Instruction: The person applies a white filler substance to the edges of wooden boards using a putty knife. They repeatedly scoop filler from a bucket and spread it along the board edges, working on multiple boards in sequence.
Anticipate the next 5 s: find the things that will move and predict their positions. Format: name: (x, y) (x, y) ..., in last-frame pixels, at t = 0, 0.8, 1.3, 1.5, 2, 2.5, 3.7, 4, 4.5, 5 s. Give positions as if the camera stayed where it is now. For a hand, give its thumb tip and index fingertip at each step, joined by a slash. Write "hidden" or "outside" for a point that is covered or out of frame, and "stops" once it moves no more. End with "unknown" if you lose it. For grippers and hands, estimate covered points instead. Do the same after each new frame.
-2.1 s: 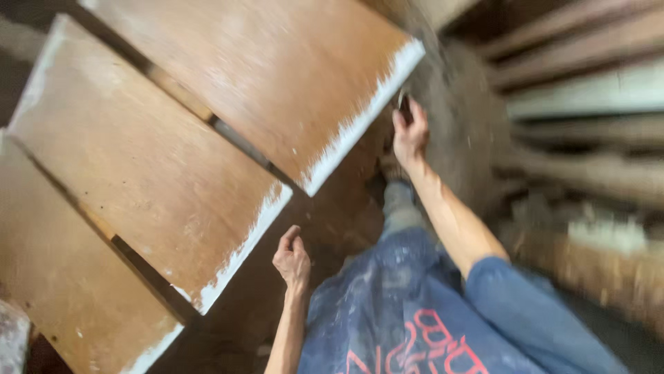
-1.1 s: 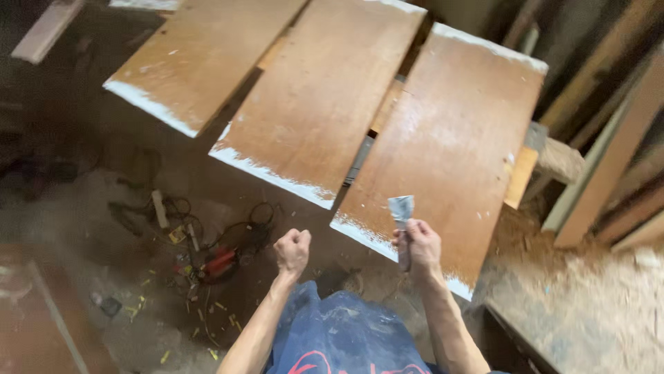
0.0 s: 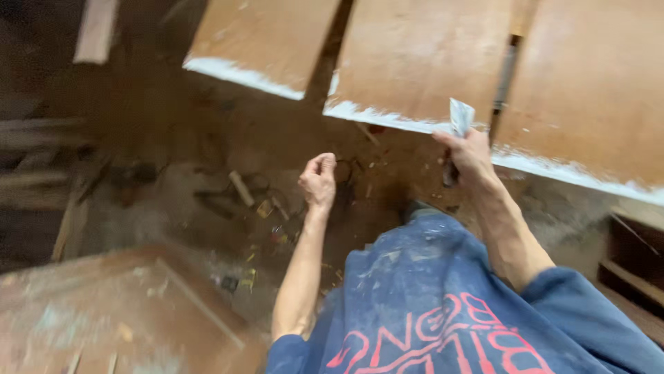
putty knife with white-coated blade: (458, 130) (489, 73) (487, 70) (494, 69) (403, 91) (306, 121) (192, 30) (209, 64) (202, 85) (201, 75)
wooden board with white-filled ends: (423, 42) outside outside outside outside outside outside outside hidden hidden
left hand: (331, 155)/(328, 155) (353, 59)/(337, 53) (350, 51)/(333, 47) (346, 50)/(332, 44) (283, 131)/(281, 138) (244, 217)/(239, 218) (158, 64)/(159, 63) (182, 32)/(186, 29) (179, 40)/(189, 37) (168, 42)/(177, 40)
right hand: (437, 134)/(444, 139) (482, 77)/(498, 79) (476, 75)/(497, 77) (475, 71)/(494, 78) (392, 94)/(399, 99) (299, 127)/(304, 130) (188, 33)/(192, 29) (201, 66)/(217, 57) (187, 86)/(207, 89) (190, 74)/(207, 79)

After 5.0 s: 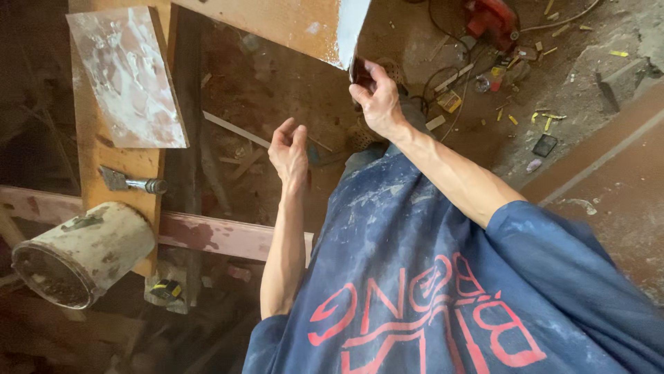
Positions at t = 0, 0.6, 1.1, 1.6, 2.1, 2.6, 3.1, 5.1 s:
putty knife with white-coated blade: (353, 73) (347, 81) (348, 87) (362, 103) (379, 37) (322, 62) (309, 56) (296, 62)
left hand: (301, 127)/(292, 120) (299, 132)/(292, 126) (298, 135)/(289, 127) (296, 137)/(289, 130) (301, 135)/(295, 128) (300, 143)/(295, 138) (307, 147)/(300, 144) (237, 145)/(251, 157)
right hand: (353, 89)/(357, 68) (348, 88)/(350, 81) (344, 92)/(349, 83) (357, 104)/(360, 92) (390, 45)/(375, 29) (319, 51)/(320, 51) (299, 39)/(298, 37) (292, 31)/(291, 59)

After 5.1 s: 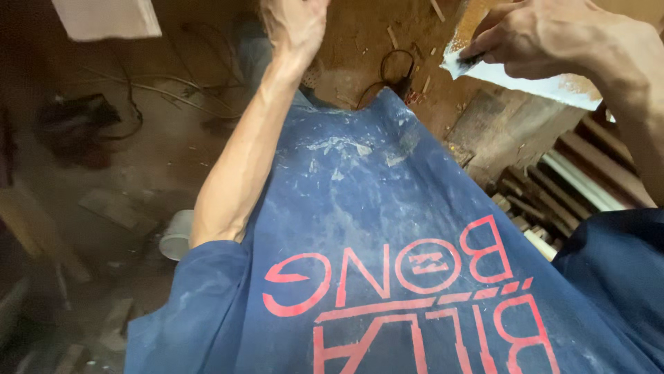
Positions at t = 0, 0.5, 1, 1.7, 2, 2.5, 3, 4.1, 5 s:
putty knife with white-coated blade: (463, 62) (455, 62) (454, 60) (452, 25) (451, 8) outside (505, 50) (521, 37) outside
left hand: outside/(305, 0) (310, 6)/outside (306, 12)/outside (303, 36)/(275, 13) (312, 59)/(288, 41) (314, 55)/(290, 34) (339, 59)/(318, 34) outside outside
right hand: (501, 58)/(464, 55) (485, 54)/(497, 53) (477, 45)/(489, 51) (440, 55)/(451, 45) (428, 65)/(439, 51) (429, 61)/(428, 44) (492, 76)/(511, 55) (519, 38)/(520, 22) outside

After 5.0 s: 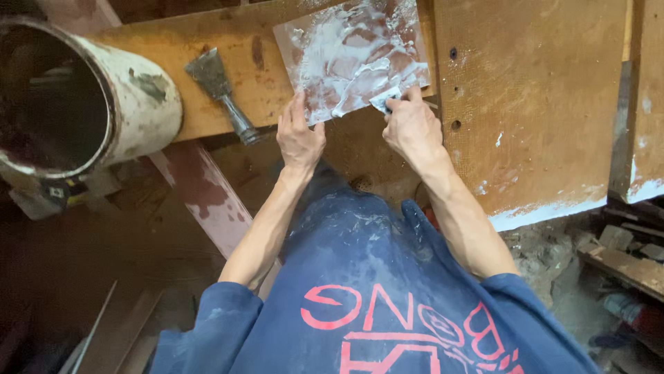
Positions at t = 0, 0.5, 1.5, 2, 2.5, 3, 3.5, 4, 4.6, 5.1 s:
putty knife with white-coated blade: (389, 103) (384, 92) outside outside outside outside outside outside outside outside
left hand: (318, 122)/(300, 92) (319, 124)/(304, 96) outside outside outside outside outside outside outside outside
right hand: (389, 117)/(390, 108) (384, 124)/(385, 113) outside outside outside outside outside outside outside outside

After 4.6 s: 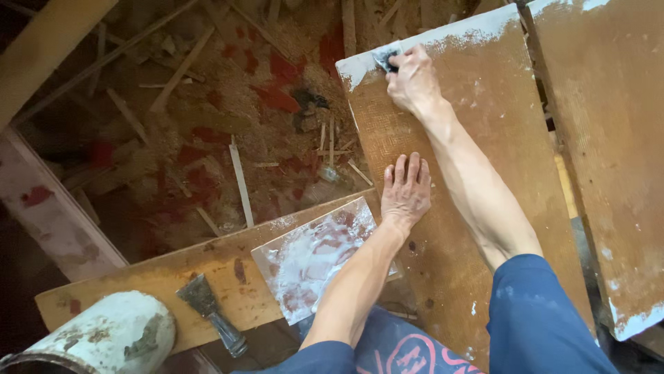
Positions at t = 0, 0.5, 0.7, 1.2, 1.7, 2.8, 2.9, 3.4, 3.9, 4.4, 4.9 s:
putty knife with white-coated blade: (389, 61) (422, 51) (432, 60) (424, 82) (490, 185) (366, 287) (358, 281) (357, 278) (452, 295) (502, 317) (500, 368)
left hand: (427, 184)/(421, 161) (427, 183)/(421, 161) (427, 182)/(421, 160) (424, 181)/(418, 161) (422, 180)/(412, 165) (280, 310)/(272, 303) (281, 311)/(274, 303) (285, 312)/(278, 301) (369, 262)/(366, 250) (474, 239)/(474, 228) (467, 272)/(469, 263)
right hand: (396, 73)/(397, 64) (424, 68)/(423, 57) (442, 66)/(439, 55) (434, 81)/(437, 86) (485, 192)/(485, 179) (368, 301)/(364, 287) (366, 295)/(359, 282) (364, 304)/(362, 288) (457, 304)/(447, 282) (510, 328)/(499, 306) outside/(498, 357)

